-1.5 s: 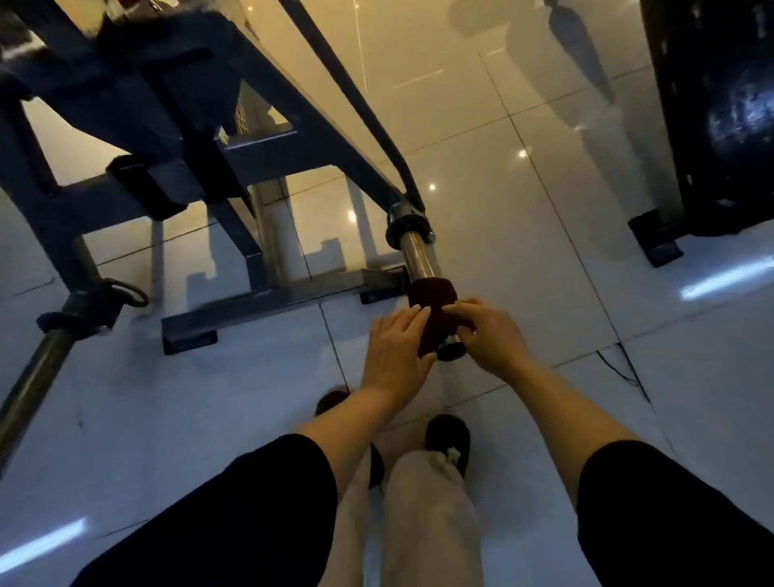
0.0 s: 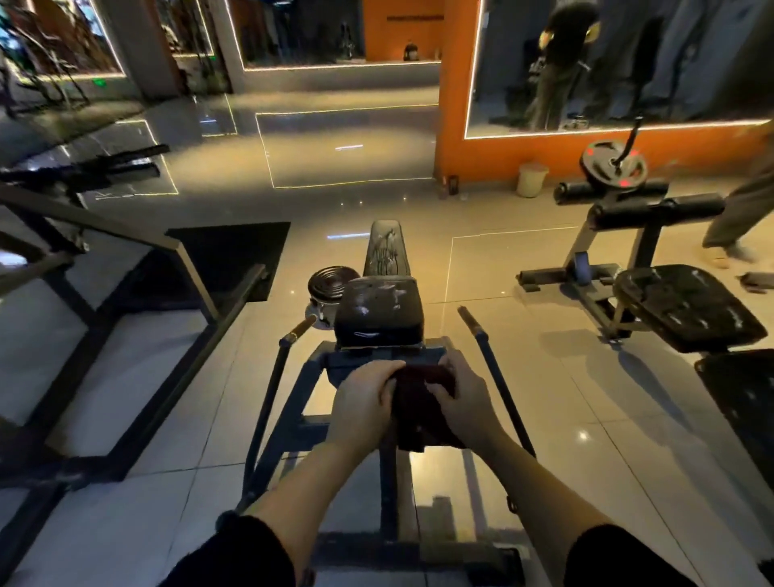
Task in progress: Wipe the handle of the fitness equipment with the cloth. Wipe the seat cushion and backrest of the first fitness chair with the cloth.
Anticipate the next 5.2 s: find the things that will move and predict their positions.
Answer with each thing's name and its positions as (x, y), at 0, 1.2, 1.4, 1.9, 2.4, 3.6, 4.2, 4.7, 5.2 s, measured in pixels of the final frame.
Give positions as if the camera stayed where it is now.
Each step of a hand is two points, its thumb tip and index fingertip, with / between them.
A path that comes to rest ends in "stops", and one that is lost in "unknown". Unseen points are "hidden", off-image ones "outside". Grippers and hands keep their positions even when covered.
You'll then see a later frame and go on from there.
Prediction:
dark red cloth: (422, 403) (393, 350) (399, 347) (405, 336) (370, 349) (352, 350) (360, 344) (380, 342) (358, 342)
left hand: (395, 375)/(407, 362) (343, 372)/(348, 329) (342, 373)/(348, 328) (345, 373)/(349, 327) (342, 362)/(348, 327) (328, 367)/(326, 326) (334, 371)/(332, 330) (333, 372)/(332, 331) (344, 366)/(342, 329)
right hand: (428, 382)/(433, 372) (382, 368)/(385, 346) (399, 350)/(402, 337) (401, 341)/(410, 328) (364, 350)/(371, 343) (344, 355)/(349, 343) (355, 348)/(358, 337) (374, 344)/(377, 337) (354, 346)/(357, 337)

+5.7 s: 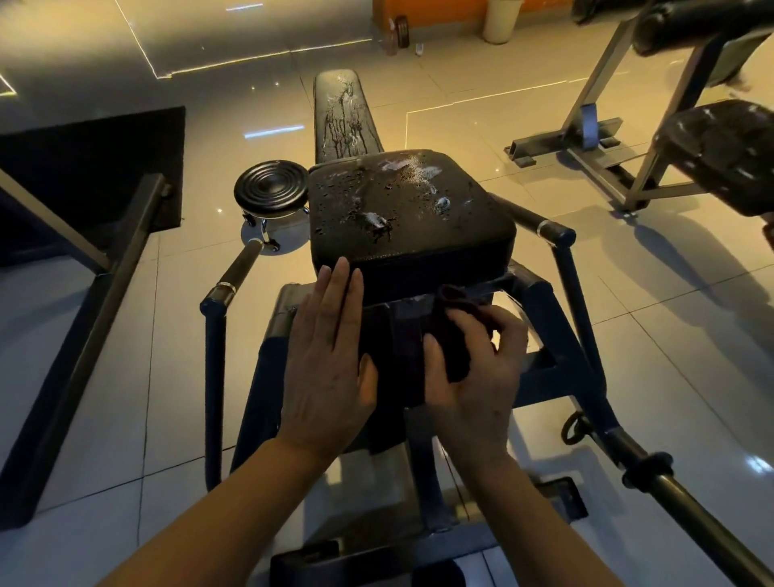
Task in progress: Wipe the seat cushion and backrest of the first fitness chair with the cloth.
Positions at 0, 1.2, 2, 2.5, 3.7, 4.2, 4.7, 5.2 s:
dark red cloth: (457, 324) (413, 288) (360, 302) (469, 286) (462, 231) (462, 222) (463, 221) (458, 199)
left hand: (366, 351)/(351, 271) (372, 336)/(357, 265) (338, 357)/(321, 276) (384, 337)/(391, 264) (386, 293)/(371, 220) (375, 300)/(367, 219) (359, 293)/(363, 215) (361, 266)/(334, 235)
right hand: (435, 337)/(449, 307) (405, 309)/(405, 272) (363, 333)/(351, 292) (473, 302)/(470, 261) (459, 231)/(446, 213) (450, 217)/(444, 201) (457, 204)/(462, 182) (426, 202)/(438, 174)

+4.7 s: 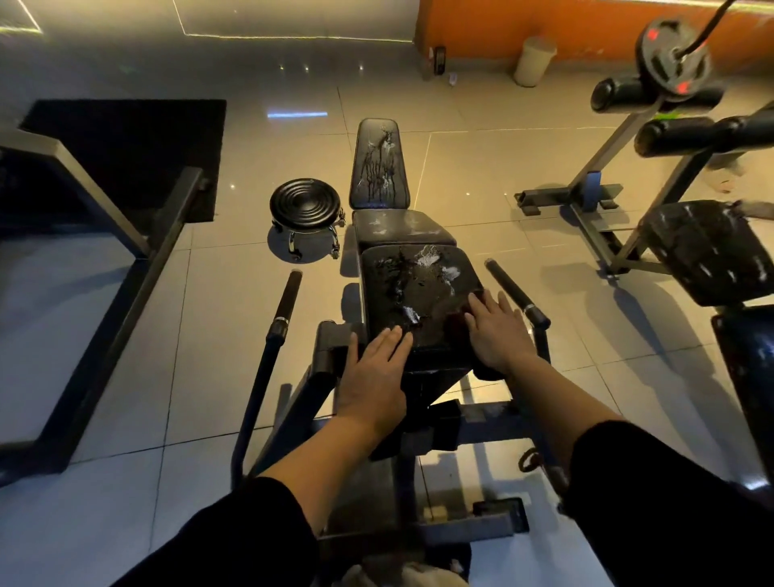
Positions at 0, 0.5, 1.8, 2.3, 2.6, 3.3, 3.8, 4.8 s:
dark red cloth: (469, 322) (469, 308) (454, 313) (444, 306) (428, 313) (432, 297) (432, 295) (418, 301)
left hand: (398, 373)/(407, 321) (401, 354)/(385, 327) (408, 345)/(384, 322) (411, 376)/(382, 335) (407, 376)/(383, 338) (402, 384)/(379, 345) (406, 382)/(388, 340) (400, 388)/(388, 347)
right hand: (467, 313)/(473, 292) (447, 310)/(457, 285) (441, 323)/(424, 292) (416, 318)/(402, 290) (408, 339)/(383, 311) (399, 305)/(401, 272) (392, 308)/(385, 279) (382, 325)/(364, 298)

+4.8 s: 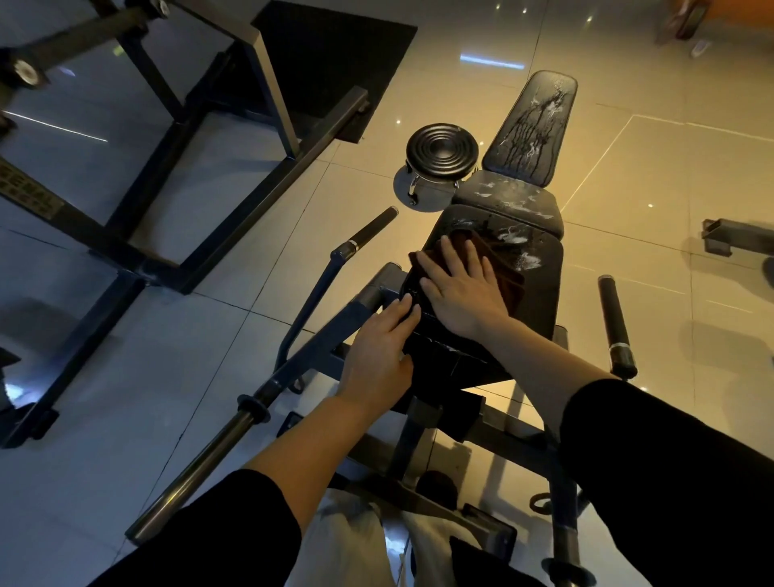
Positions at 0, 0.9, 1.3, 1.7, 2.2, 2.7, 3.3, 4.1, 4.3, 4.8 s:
dark red cloth: (472, 274) (525, 261) (531, 237) (528, 242) (529, 241) (515, 231) (504, 222) (486, 223) (522, 232) (524, 235)
left hand: (408, 347)/(415, 302) (459, 260)/(451, 240) (468, 265)/(452, 248) (470, 261)/(452, 247) (469, 260)/(453, 245) (464, 259)/(450, 248) (455, 260)/(446, 253) stops
right hand: (421, 280)/(419, 247) (496, 273)/(504, 243) (504, 244)/(508, 220) (500, 256)/(502, 226) (499, 265)/(488, 235) (484, 253)/(471, 227) (468, 236)/(457, 212) (456, 245)/(445, 220) (494, 245)/(485, 223) (493, 252)/(483, 229)

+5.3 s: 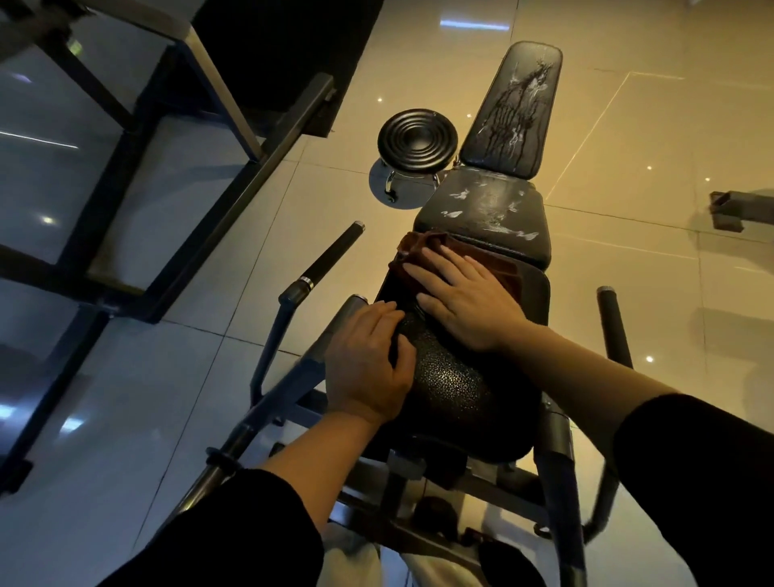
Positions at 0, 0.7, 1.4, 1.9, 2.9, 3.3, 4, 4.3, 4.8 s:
dark red cloth: (455, 266) (446, 258) (503, 311) (488, 298) (420, 312) (425, 340) (448, 400) (458, 418) (466, 415)
left hand: (403, 329)/(400, 314) (403, 331)/(400, 316) (402, 331)/(401, 316) (398, 333)/(397, 312) (347, 390)/(345, 355) (348, 393)/(346, 358) (386, 431)/(388, 379) (432, 440)/(434, 385) (433, 426)/(440, 362)
right hand: (419, 291)/(407, 258) (405, 273)/(401, 240) (465, 344)/(463, 297) (433, 312)/(438, 270) (368, 308)/(377, 269) (367, 350)/(374, 303) (463, 413)/(485, 344) (486, 420)/(484, 414) (504, 434)/(505, 403)

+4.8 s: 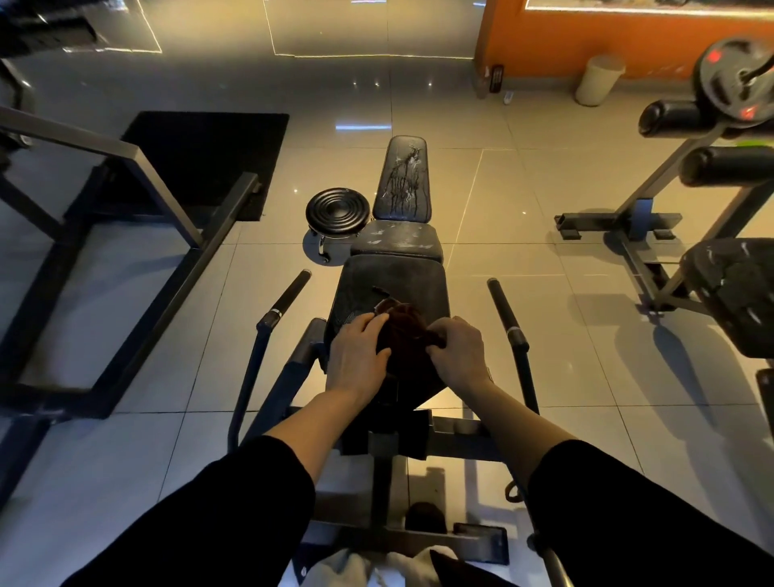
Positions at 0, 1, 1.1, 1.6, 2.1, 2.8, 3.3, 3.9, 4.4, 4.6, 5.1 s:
dark red cloth: (406, 336) (388, 335) (387, 336) (391, 321) (376, 206) (382, 299) (379, 308) (407, 306) (414, 276) (411, 268) (365, 266)
left hand: (388, 346)/(383, 307) (375, 355)/(365, 344) (383, 353)/(366, 346) (365, 328)/(365, 310) (338, 223)/(344, 198) (354, 300)/(333, 265) (345, 337)/(334, 316) (350, 317)/(341, 304) (356, 309)/(346, 300) stops
right hand: (430, 342)/(427, 326) (422, 359)/(419, 353) (409, 353)/(409, 345) (399, 293)/(392, 281) (412, 207)/(406, 194) (406, 299)/(411, 274) (343, 325)/(347, 295) (379, 317)/(378, 291) (390, 286)/(389, 264) (382, 277)/(383, 256) (341, 275)/(340, 261)

